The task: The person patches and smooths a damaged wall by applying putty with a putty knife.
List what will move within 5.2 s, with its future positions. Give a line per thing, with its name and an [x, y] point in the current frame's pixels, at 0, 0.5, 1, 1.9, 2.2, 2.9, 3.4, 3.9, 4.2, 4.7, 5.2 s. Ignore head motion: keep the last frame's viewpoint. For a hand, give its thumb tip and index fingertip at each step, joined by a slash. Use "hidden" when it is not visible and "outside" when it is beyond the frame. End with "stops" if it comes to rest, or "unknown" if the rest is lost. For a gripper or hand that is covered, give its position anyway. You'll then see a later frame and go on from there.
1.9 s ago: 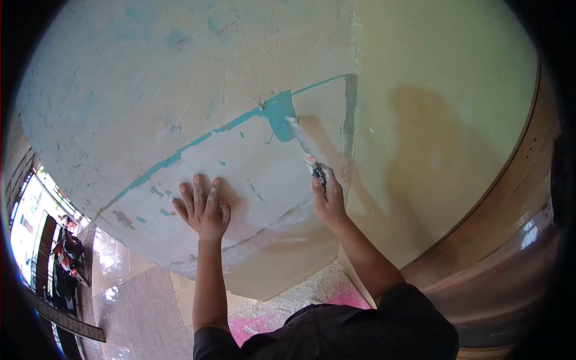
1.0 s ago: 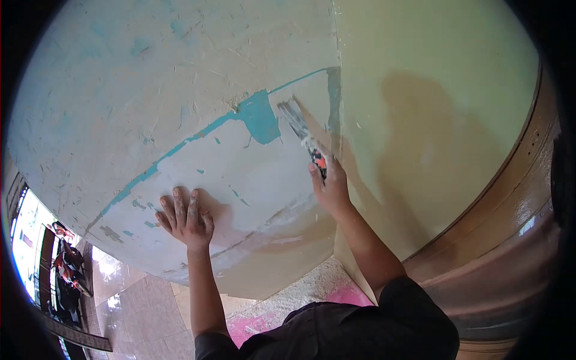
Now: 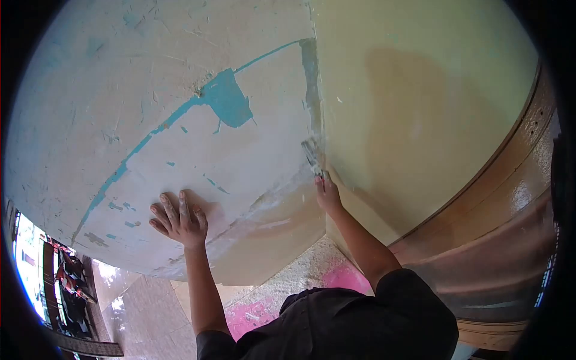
metal putty knife with red and black handle: [315, 163] [320, 160] [318, 157] [326, 128] [327, 125] [327, 111] [327, 97] [325, 90] [325, 87] [324, 85] [327, 160]
right hand: [316, 181]/[319, 177] [321, 175]/[323, 173] [319, 169]/[321, 169] [330, 149]/[332, 143] [332, 145]/[335, 137] [332, 134]/[337, 124] [333, 123]/[338, 112] [332, 114]/[337, 102] [332, 111]/[338, 98] [331, 108]/[335, 98] [329, 175]/[328, 173]

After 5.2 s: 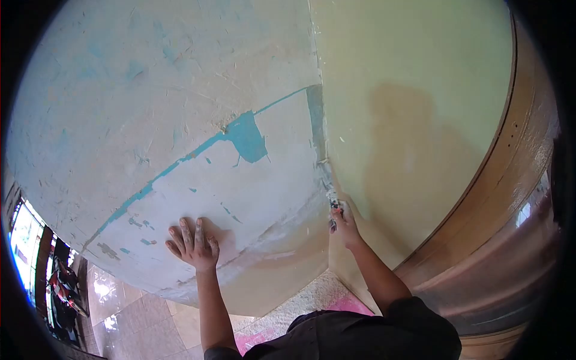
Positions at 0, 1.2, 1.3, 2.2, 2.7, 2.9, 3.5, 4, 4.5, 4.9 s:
metal putty knife with red and black handle: [331, 193] [273, 169] [273, 172] [268, 174] [264, 163] [284, 171] [282, 186] [276, 172] [278, 175] [307, 177]
left hand: [208, 234]/[197, 218] [208, 237]/[198, 222] [209, 237]/[198, 222] [209, 235]/[201, 221] [209, 235]/[201, 222] [209, 234]/[201, 220] [219, 234]/[211, 221] [220, 236]/[213, 223] [220, 235]/[213, 222] [222, 232]/[213, 219]
right hand: [333, 207]/[332, 206] [278, 202]/[283, 186] [280, 203]/[284, 188] [278, 205]/[284, 188] [281, 195]/[285, 177] [295, 202]/[300, 184] [290, 215]/[296, 197] [284, 204]/[289, 186] [286, 202]/[294, 185] [311, 204]/[317, 188]

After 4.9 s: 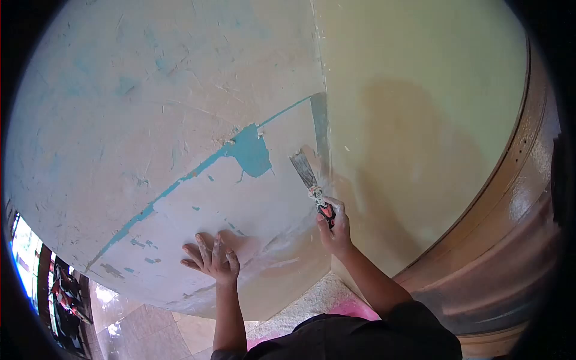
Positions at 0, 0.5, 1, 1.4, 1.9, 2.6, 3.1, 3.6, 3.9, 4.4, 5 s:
metal putty knife with red and black handle: [313, 189] [282, 178] [281, 174] [307, 185] [314, 205] [317, 211] [335, 181] [332, 175] [332, 173] [329, 166] [327, 153]
left hand: [227, 247]/[217, 234] [237, 236]/[224, 221] [239, 237]/[228, 222] [239, 238]/[230, 223] [243, 236]/[229, 222] [245, 243]/[236, 228] [248, 243]/[237, 228] [250, 242]/[235, 227] stops
right hand: [318, 216]/[324, 200] [294, 209]/[299, 190] [292, 205]/[297, 184] [312, 213]/[318, 197] [317, 224]/[323, 209] [318, 228]/[326, 213] [335, 197]/[339, 189] [333, 187]/[336, 175] [334, 186]/[336, 174] [329, 181]/[332, 170] [328, 171]/[332, 162]

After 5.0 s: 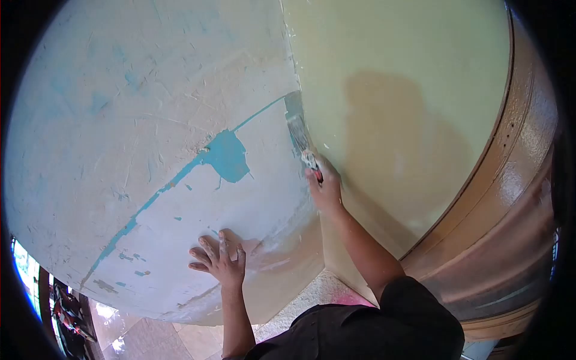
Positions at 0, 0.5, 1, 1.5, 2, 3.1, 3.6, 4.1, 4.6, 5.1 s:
metal putty knife with red and black handle: [305, 152] [304, 151] [302, 132] [315, 183] [317, 200] [316, 195] [317, 209] [317, 212] [320, 214] [316, 203]
right hand: [308, 171]/[312, 160] [306, 166]/[310, 157] [304, 155]/[308, 145] [316, 198]/[318, 188] [318, 213]/[321, 201] [318, 209]/[320, 201] [318, 221]/[320, 215] [318, 224]/[320, 217] [318, 223]/[321, 213] [318, 214]/[321, 203]

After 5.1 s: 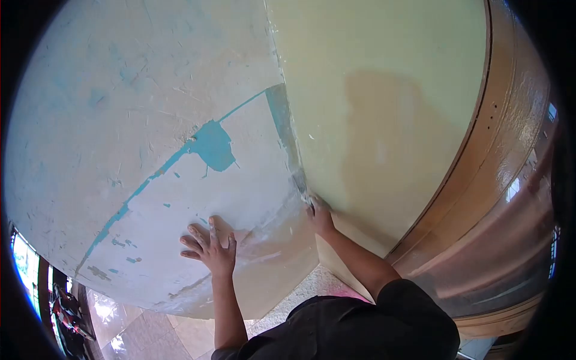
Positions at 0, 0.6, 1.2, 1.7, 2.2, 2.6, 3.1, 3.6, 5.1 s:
metal putty knife with red and black handle: [305, 194] [304, 186] [303, 184] [298, 167] [300, 168] [300, 162] [301, 141] [302, 182] [240, 179]
right hand: [307, 206]/[310, 195] [307, 200]/[309, 192] [303, 196]/[307, 186] [299, 183]/[300, 175] [301, 184]/[304, 178] [300, 178]/[306, 170] [302, 155]/[308, 136] [302, 197]/[307, 180] [258, 209]/[249, 186]

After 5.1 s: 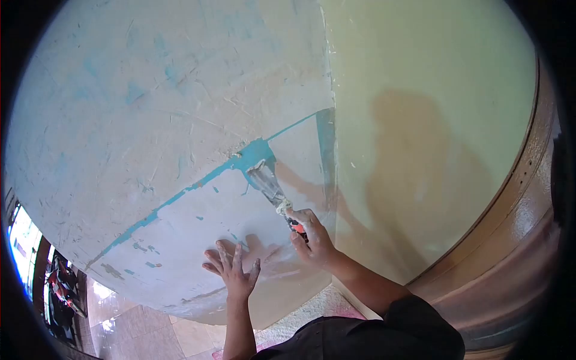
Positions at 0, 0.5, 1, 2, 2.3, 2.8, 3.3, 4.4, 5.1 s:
metal putty knife with red and black handle: [281, 202] [261, 197] [260, 188] [279, 191] [320, 195] [334, 178] [338, 188] [340, 225] [339, 199]
left hand: [256, 260]/[236, 242] [212, 260]/[196, 247] [214, 262]/[196, 248] [219, 262]/[199, 248] [227, 262]/[205, 249] [244, 255]/[223, 243] [251, 255]/[233, 242] [266, 269]/[250, 258] [238, 237]/[223, 221]
right hand: [295, 233]/[290, 210] [276, 231]/[272, 205] [278, 224]/[273, 196] [290, 218]/[285, 194] [320, 218]/[326, 197] [333, 202]/[341, 182] [336, 212]/[345, 193] [343, 244]/[347, 227] [341, 214]/[341, 196]

